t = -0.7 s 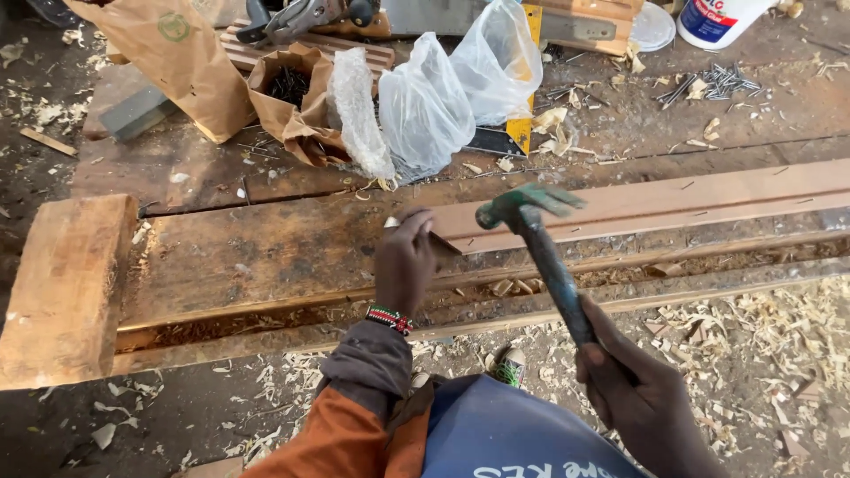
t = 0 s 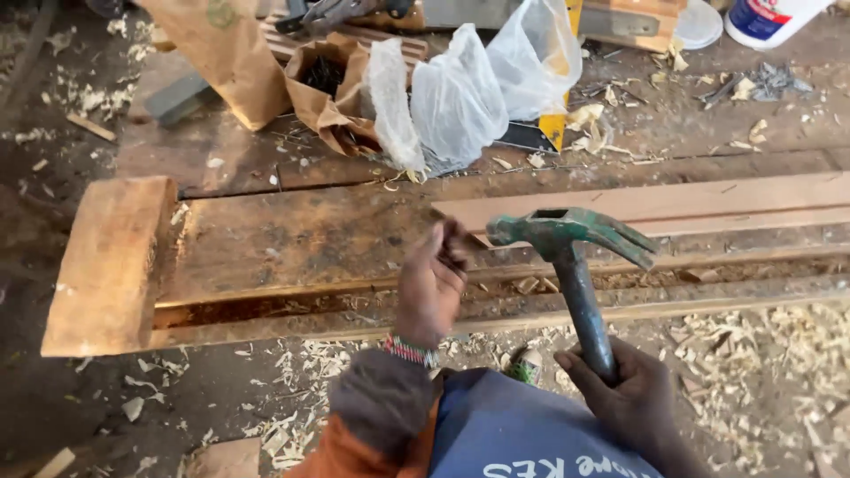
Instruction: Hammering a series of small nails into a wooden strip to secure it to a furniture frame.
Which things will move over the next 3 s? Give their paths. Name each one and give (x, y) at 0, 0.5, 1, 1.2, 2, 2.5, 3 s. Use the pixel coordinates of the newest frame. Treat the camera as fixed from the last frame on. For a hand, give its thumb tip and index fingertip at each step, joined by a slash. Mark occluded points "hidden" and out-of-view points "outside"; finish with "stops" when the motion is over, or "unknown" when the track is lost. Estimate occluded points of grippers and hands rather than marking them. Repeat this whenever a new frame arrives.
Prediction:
green claw hammer: (572, 276) (521, 259) (551, 248) (568, 252) (529, 222) (530, 187) (565, 205)
left hand: (442, 231)/(454, 219) (538, 316)/(556, 285) (530, 348)/(554, 334) (479, 274)/(499, 266) (461, 201)/(462, 193) (420, 191)/(436, 179) (408, 189)/(415, 180)
right hand: (562, 354)/(569, 356) (534, 343)/(554, 358) (549, 340)/(563, 359) (568, 338)/(576, 356) (567, 304)/(566, 254) (582, 278)/(576, 224) (610, 289)/(608, 243)

